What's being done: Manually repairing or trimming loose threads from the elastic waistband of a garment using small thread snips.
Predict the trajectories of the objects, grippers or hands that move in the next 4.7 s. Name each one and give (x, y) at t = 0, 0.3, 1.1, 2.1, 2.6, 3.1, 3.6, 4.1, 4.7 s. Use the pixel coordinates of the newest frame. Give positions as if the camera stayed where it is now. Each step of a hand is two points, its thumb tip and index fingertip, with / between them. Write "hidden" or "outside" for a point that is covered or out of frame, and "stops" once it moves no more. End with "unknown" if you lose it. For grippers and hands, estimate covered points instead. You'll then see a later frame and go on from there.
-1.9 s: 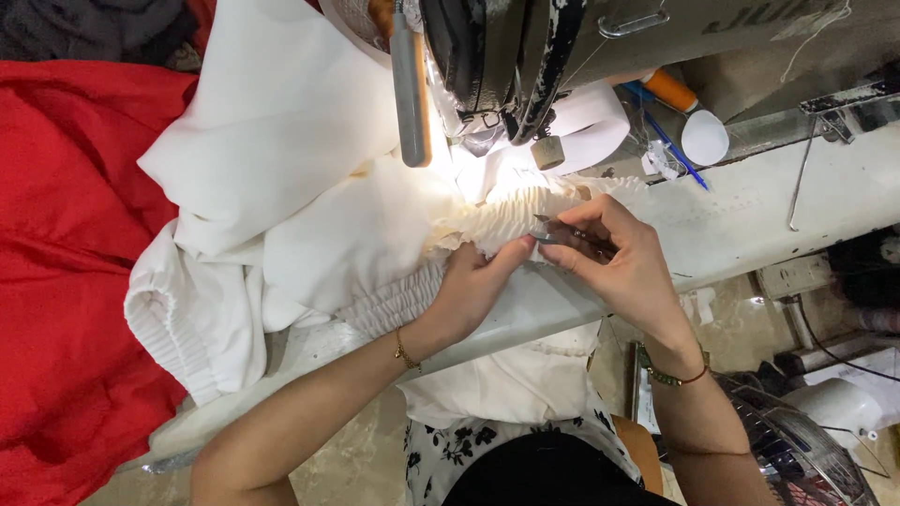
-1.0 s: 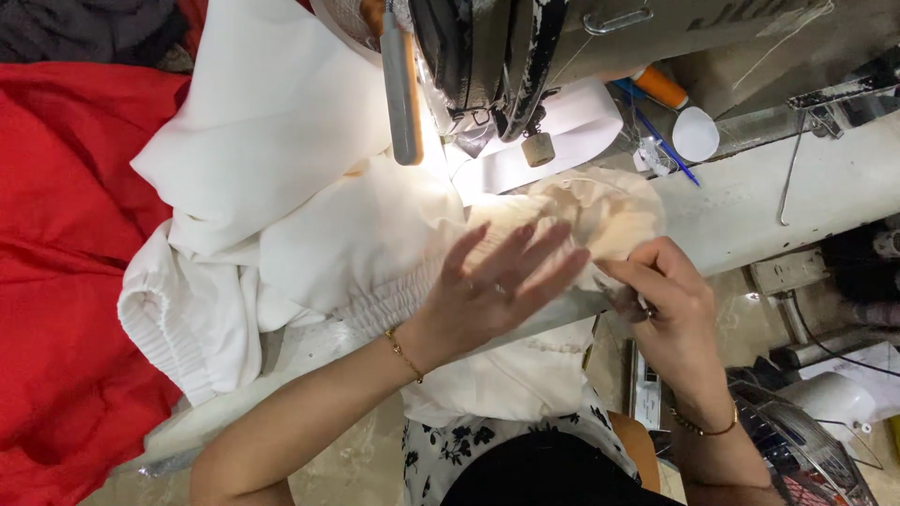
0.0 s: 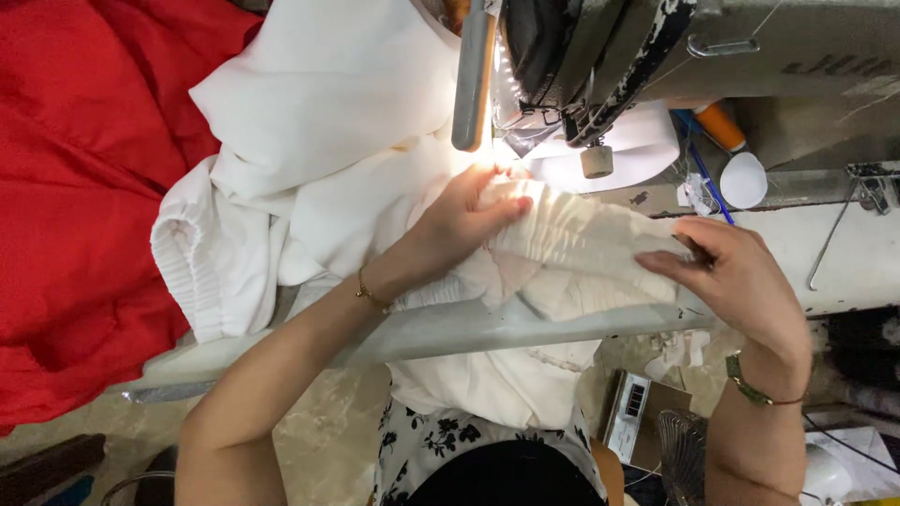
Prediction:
metal thread snips: (695, 249) (673, 216) (560, 218) (560, 222) (560, 222) (587, 219) (632, 232) (592, 244) (605, 260)
white garment with gathered elastic waistband: (565, 253) (564, 250) (522, 252) (521, 245) (519, 247) (525, 249) (538, 257) (531, 268) (528, 272)
left hand: (529, 211)/(525, 187) (525, 230)/(501, 235) (500, 199)/(503, 202) (507, 196)/(510, 201) (507, 201)/(509, 203) (509, 204)/(509, 210) (512, 216)/(509, 222) (529, 235)/(522, 237) (527, 231)/(525, 236)
right hand: (639, 261)/(664, 256) (626, 226)/(645, 222) (545, 220)/(525, 199) (545, 228)/(524, 199) (546, 227)/(525, 200) (549, 224)/(550, 201) (599, 216)/(602, 218) (539, 252)/(552, 224) (571, 243)/(578, 242)

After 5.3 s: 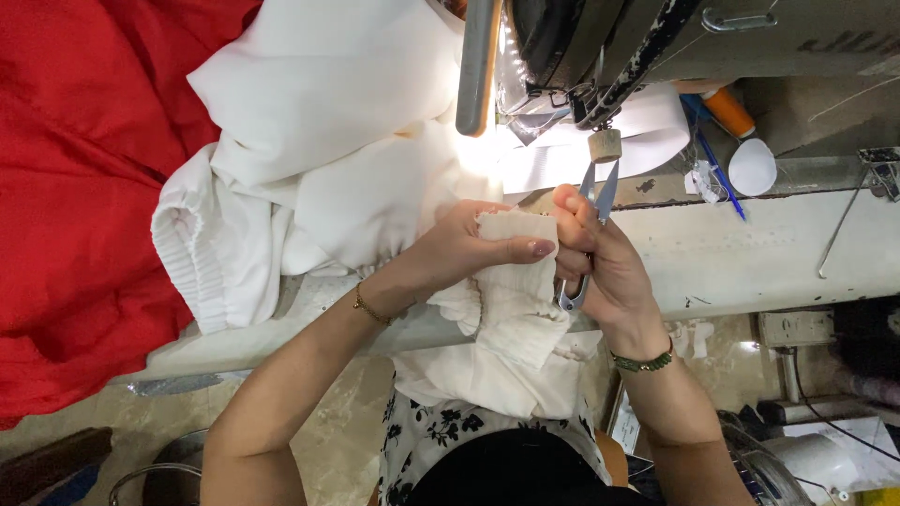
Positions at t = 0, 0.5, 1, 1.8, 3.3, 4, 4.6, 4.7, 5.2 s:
metal thread snips: (589, 225) (606, 249) (577, 240) (607, 239) (605, 248) (564, 221) (559, 216) (559, 216) (593, 230)
white garment with gathered elastic waistband: (517, 278) (537, 264) (532, 266) (536, 272) (537, 226) (512, 222) (511, 223) (510, 224) (526, 221)
left hand: (540, 250)/(542, 249) (521, 217)/(509, 239) (522, 219)/(522, 236) (529, 231)/(535, 236) (518, 197)/(526, 194) (510, 197)/(517, 199) (508, 198)/(520, 195) (507, 198)/(520, 197) (516, 208)/(513, 246)
right hand: (589, 202)/(575, 214) (594, 253)/(596, 234) (548, 246)/(566, 239) (572, 247)/(583, 206) (595, 257)/(597, 225) (541, 218)/(541, 190) (535, 219)/(543, 192) (535, 217)/(544, 190) (554, 213)/(551, 198)

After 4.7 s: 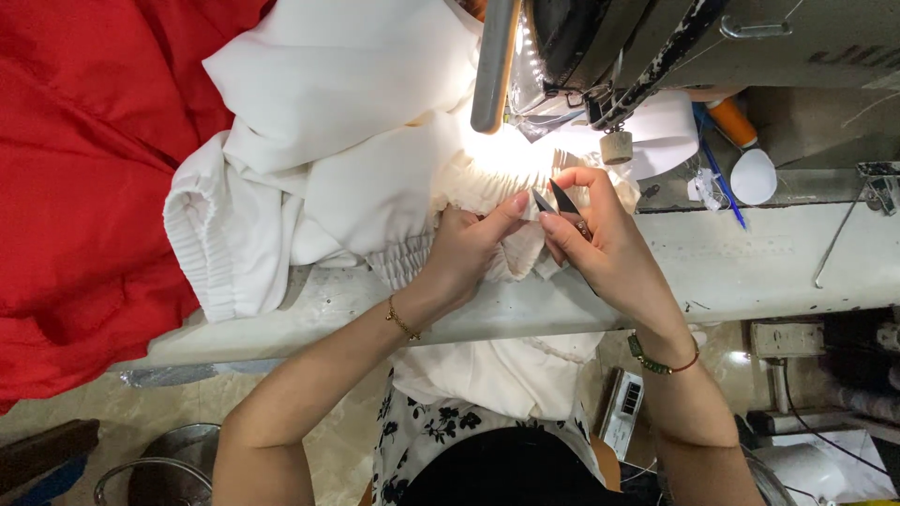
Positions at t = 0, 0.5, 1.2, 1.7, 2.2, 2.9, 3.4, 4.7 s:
metal thread snips: (570, 219) (604, 234) (628, 228) (632, 244) (628, 244) (647, 228) (644, 243) (644, 257)
white garment with gathered elastic waistband: (520, 225) (537, 223) (550, 233) (549, 231) (556, 230) (553, 237) (545, 241) (550, 258)
left hand: (519, 199)/(531, 199) (527, 209)/(522, 247) (544, 224)/(540, 256) (554, 234)/(531, 264) (555, 238)/(529, 270) (549, 237)/(556, 250) (566, 259)/(565, 266) (593, 308)/(587, 262)
right hand: (546, 219)/(555, 193) (567, 216)/(564, 201) (607, 218)/(599, 226) (574, 245)/(593, 210) (594, 234)/(604, 227) (632, 207)/(620, 226) (628, 225)/(614, 236) (649, 235)/(623, 238)

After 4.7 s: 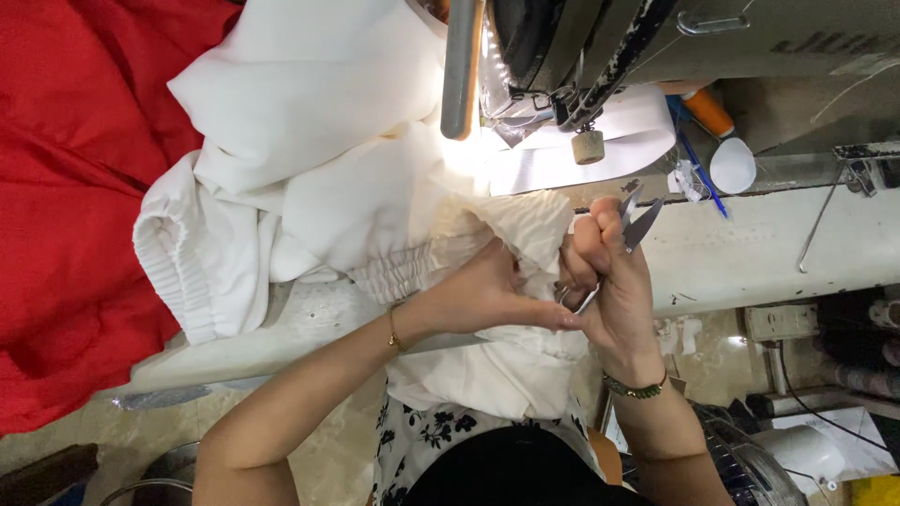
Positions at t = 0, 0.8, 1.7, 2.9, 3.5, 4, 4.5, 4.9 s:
metal thread snips: (619, 243) (646, 234) (611, 246) (613, 232) (626, 242) (621, 250) (609, 253) (690, 258)
white garment with gathered elastic waistband: (526, 250) (537, 270) (531, 283) (528, 280) (537, 274) (526, 281) (518, 285) (518, 274)
left hand: (569, 297)/(564, 252) (548, 231)/(563, 239) (549, 225)/(562, 254) (543, 222)/(562, 244) (516, 266)/(544, 232) (573, 257)/(569, 230) (578, 263)/(589, 240) (553, 224)/(562, 224)
right hand: (621, 221)/(597, 226) (617, 230)/(609, 238) (575, 242)/(585, 255) (578, 233)/(600, 252) (591, 225)/(609, 246) (594, 227)/(604, 247) (596, 241)/(609, 251) (684, 237)/(683, 253)

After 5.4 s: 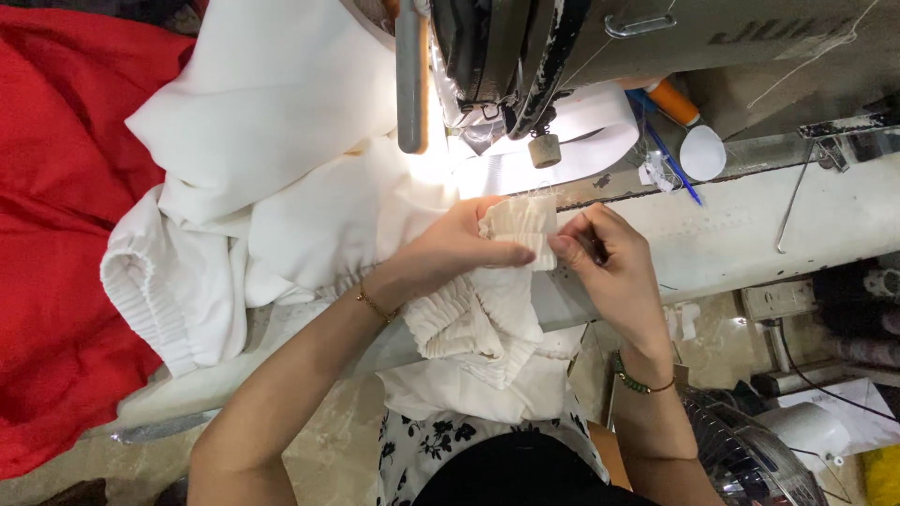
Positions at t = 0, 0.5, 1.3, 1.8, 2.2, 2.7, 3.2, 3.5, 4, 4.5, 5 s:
metal thread snips: (595, 247) (656, 224) (583, 250) (575, 246) (590, 257) (635, 262) (638, 220) (682, 207) (642, 183) (540, 209) (541, 215)
white garment with gathered elastic waistband: (503, 281) (504, 289) (483, 294) (485, 293) (486, 291) (505, 287) (529, 280) (554, 261) (538, 249) (512, 255) (510, 257)
left hand: (525, 243)/(541, 220) (504, 289)/(510, 252) (522, 271)/(527, 231) (512, 260)/(525, 243) (515, 260)/(533, 232) (523, 249)/(539, 231) (518, 264)/(532, 240) (499, 234)/(495, 238) (492, 204)/(495, 216) (496, 194)/(503, 181) (488, 188)/(489, 164)
right hand: (551, 241)/(568, 246) (640, 199)/(630, 223) (545, 240)/(552, 248) (520, 271)/(563, 264) (523, 264)/(576, 272) (571, 246)/(610, 274) (596, 209)/(594, 218) (643, 195)/(641, 205) (618, 184)/(647, 150) (525, 218)/(515, 183) (526, 224)/(518, 184)

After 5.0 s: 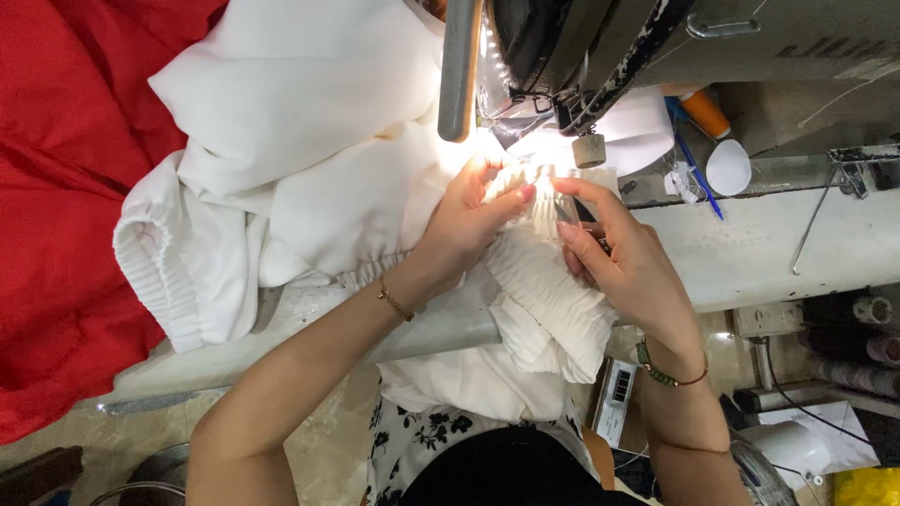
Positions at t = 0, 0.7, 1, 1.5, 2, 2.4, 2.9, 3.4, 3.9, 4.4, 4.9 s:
metal thread snips: (578, 222) (610, 197) (612, 193) (574, 220) (567, 218) stops
left hand: (529, 190)/(529, 166) (539, 212)/(531, 226) (523, 192)/(522, 217) (529, 202)/(540, 205) (524, 205)/(536, 203) (523, 203)/(538, 197) stops
right hand: (562, 230)/(556, 188) (574, 194)/(581, 209) (579, 188)/(588, 204) (567, 224)/(550, 189) (555, 222)/(546, 186) stops

